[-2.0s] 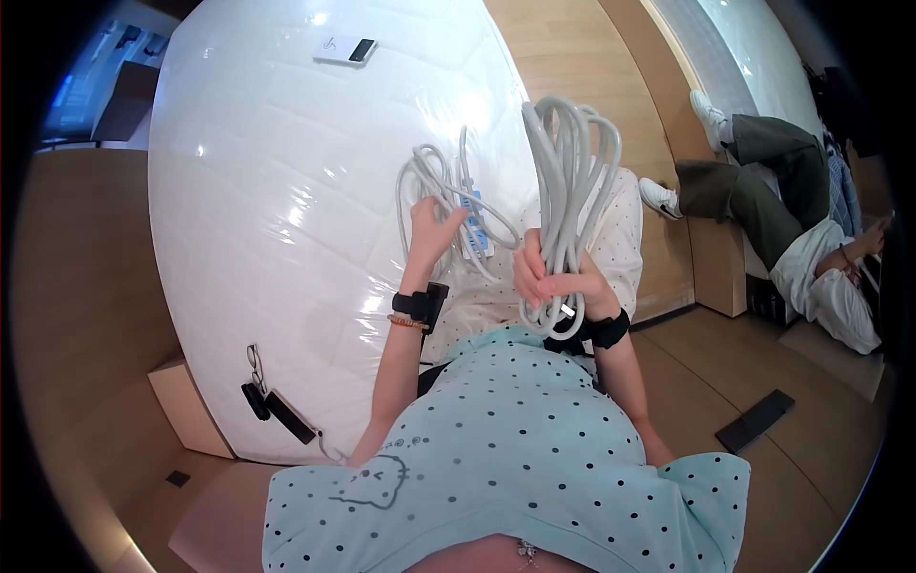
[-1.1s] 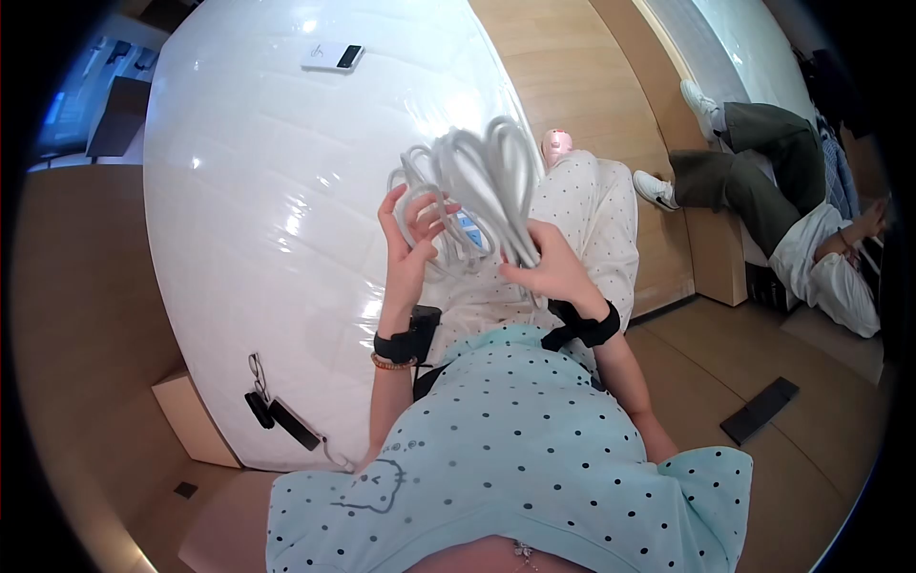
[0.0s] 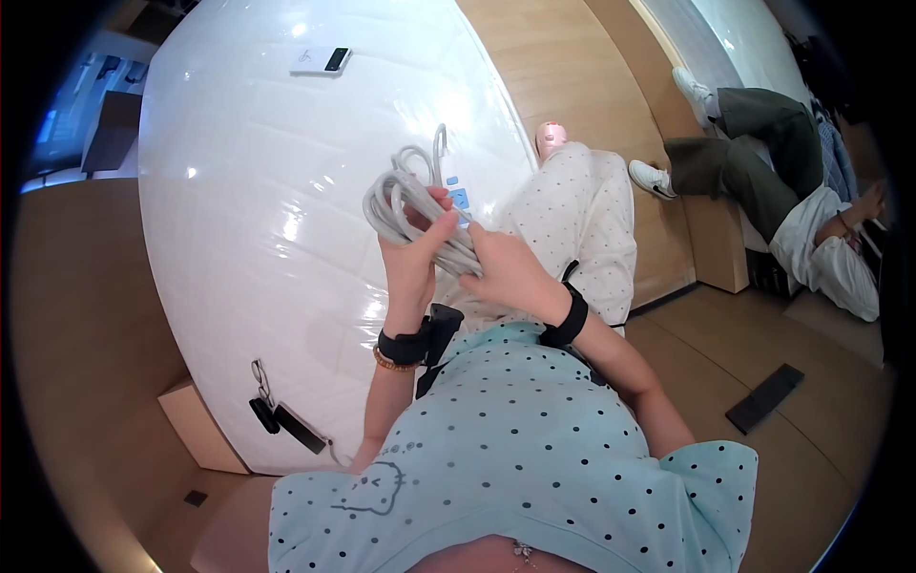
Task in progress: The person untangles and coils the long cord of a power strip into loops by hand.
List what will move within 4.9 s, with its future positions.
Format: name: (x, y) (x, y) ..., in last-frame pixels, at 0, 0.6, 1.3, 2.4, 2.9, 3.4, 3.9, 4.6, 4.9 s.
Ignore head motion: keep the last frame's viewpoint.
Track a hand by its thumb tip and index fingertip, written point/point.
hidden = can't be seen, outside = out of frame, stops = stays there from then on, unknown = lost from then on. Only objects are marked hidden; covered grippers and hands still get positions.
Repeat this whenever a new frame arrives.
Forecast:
white power strip with long gray cord: (425, 222) (402, 229) (548, 204) (424, 228) (419, 228) (417, 225) (497, 197) (555, 203) (562, 201)
left hand: (453, 222)/(417, 180) (388, 224)/(381, 174) (406, 212)/(392, 209) (347, 237)/(386, 173) (397, 213)/(396, 179) (386, 204)/(388, 174) (394, 212)/(408, 215) (434, 213)/(436, 210) (423, 205)/(422, 200)
right hand: (467, 275)/(477, 248) (435, 277)/(443, 217) (534, 269)/(527, 255) (471, 282)/(475, 250) (460, 289)/(464, 229) (460, 288)/(460, 239) (512, 275)/(497, 253) (556, 285)/(522, 256) (568, 280)/(527, 249)

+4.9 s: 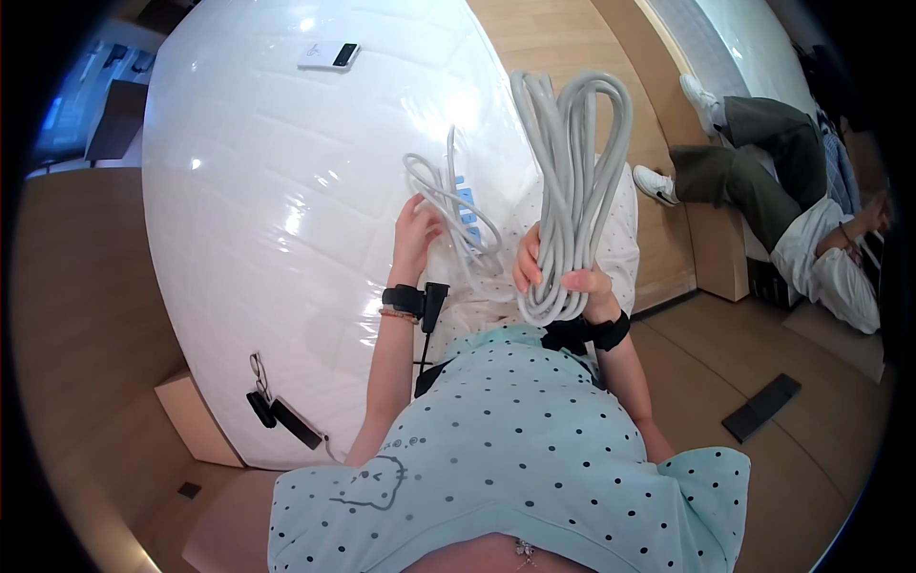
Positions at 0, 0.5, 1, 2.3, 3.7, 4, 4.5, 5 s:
white power strip with long gray cord: (568, 203) (546, 195) (496, 185) (464, 192) (521, 196) (501, 189) (537, 192) (551, 212)
left hand: (429, 203)/(427, 198) (331, 220)/(362, 201) (449, 195)/(447, 159) (499, 226)/(485, 175) (480, 231)/(466, 211) (470, 215)/(481, 198) (501, 230)/(494, 175) (456, 162)/(489, 164)
right hand: (573, 283)/(532, 251) (545, 255)/(532, 240) (508, 266)/(504, 234) (478, 276)/(477, 239) (509, 280)/(506, 256) (487, 277)/(484, 230) (506, 259)/(503, 238) (531, 308)/(527, 275)

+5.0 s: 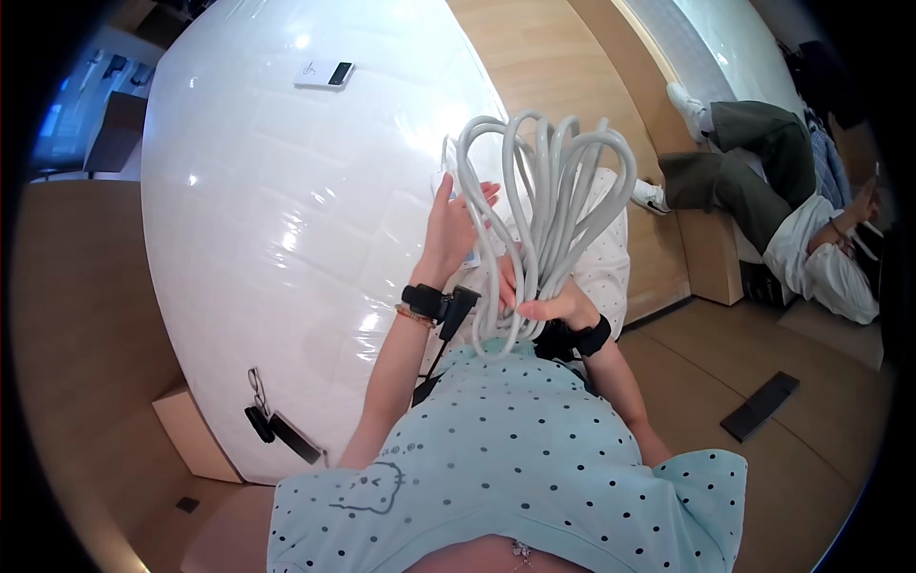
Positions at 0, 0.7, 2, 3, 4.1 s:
white power strip with long gray cord: (541, 222) (531, 211) (519, 208) (424, 201) (444, 216)
left hand: (449, 177)/(480, 178) (438, 200)/(482, 192) (466, 223)/(442, 214) (438, 226)/(396, 214) (429, 223)/(415, 248)
right hand: (523, 313)/(519, 283) (518, 289)/(509, 261) (505, 266)/(487, 243) (427, 269)/(456, 220) (466, 239)/(478, 236)

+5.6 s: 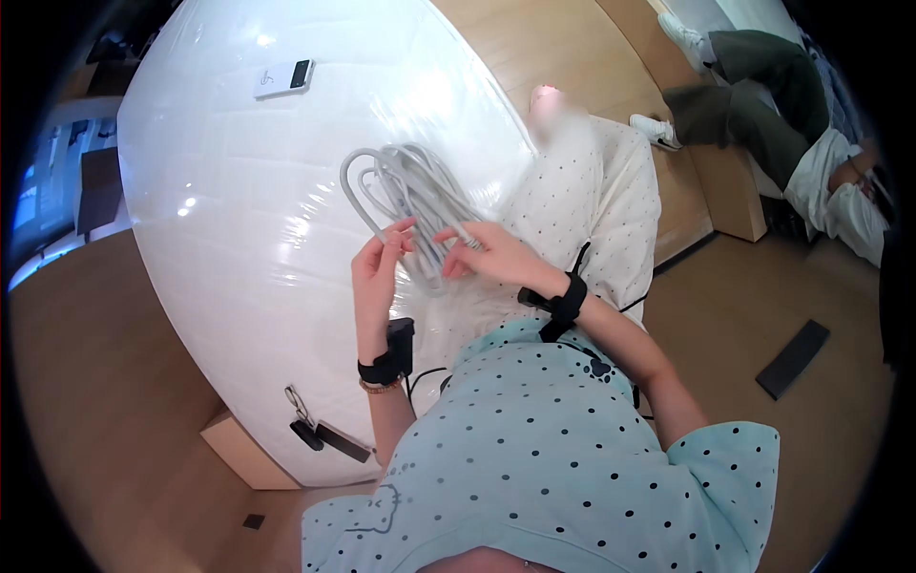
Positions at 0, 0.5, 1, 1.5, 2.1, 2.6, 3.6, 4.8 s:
white power strip with long gray cord: (421, 212) (413, 226) (406, 217) (429, 223) (441, 220) (443, 201) (435, 215) (426, 204)
left hand: (396, 231)/(409, 244) (379, 250)/(377, 256) (402, 240)/(429, 244) (402, 241)/(392, 230) (398, 216)/(421, 218) (459, 244)/(456, 252) (426, 221)/(433, 215) (416, 222)/(428, 208)
right hand: (455, 249)/(438, 243) (459, 223)/(457, 235) (435, 293)/(427, 262) (476, 272)/(467, 263) (483, 223)/(481, 224) (460, 291)/(462, 252) (487, 274)/(486, 251) (467, 265)/(464, 236)

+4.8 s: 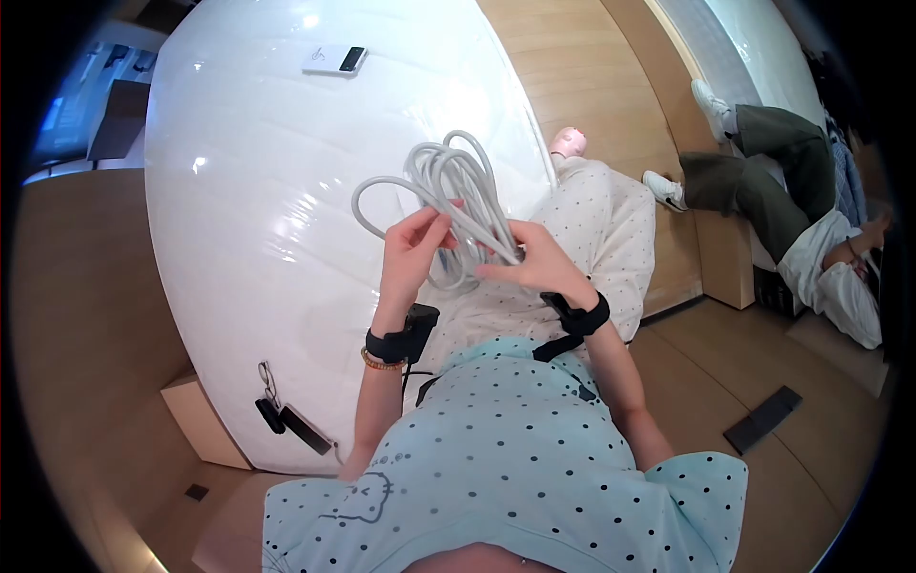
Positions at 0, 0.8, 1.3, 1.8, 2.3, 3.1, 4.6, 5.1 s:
white power strip with long gray cord: (458, 205) (468, 210) (471, 207) (477, 202) (499, 201) (488, 199) (488, 213) (480, 229)
left hand: (446, 218)/(457, 209) (442, 244)/(448, 233) (448, 246)/(443, 223) (443, 225)/(432, 197) (443, 194)/(461, 190) (429, 241)/(398, 219) (511, 233)/(516, 163) (524, 286)/(504, 214)
right hand: (484, 270)/(485, 243) (483, 272)/(487, 243) (487, 267)/(476, 234) (498, 272)/(485, 240) (516, 282)/(499, 248) (518, 252)/(516, 231) (495, 308)/(485, 267) (484, 312)/(474, 237)

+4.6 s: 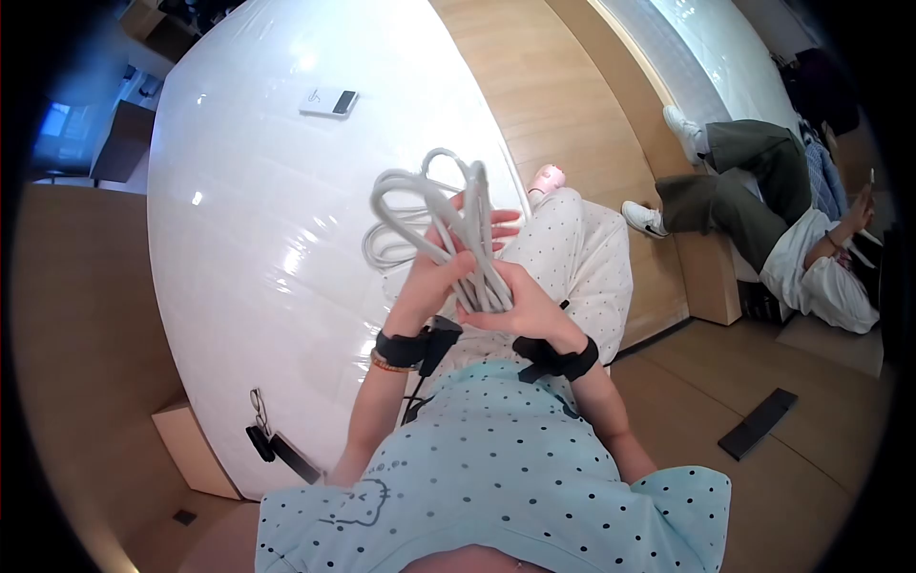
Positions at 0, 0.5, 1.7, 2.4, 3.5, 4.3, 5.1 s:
white power strip with long gray cord: (458, 233) (452, 248) (453, 307) (484, 274) (431, 244) (352, 276) (354, 308)
left hand: (475, 246)/(482, 188) (493, 297)/(473, 235) (466, 294)/(469, 294) (526, 331)/(508, 261) (459, 275)/(450, 228) (235, 279)/(235, 274) (247, 285)/(252, 285)
right hand: (468, 320)/(458, 285) (458, 324)/(448, 257) (473, 303)/(443, 262) (469, 259)/(467, 241) (477, 217)/(463, 197) (499, 212)/(473, 253) (424, 241)/(422, 264)

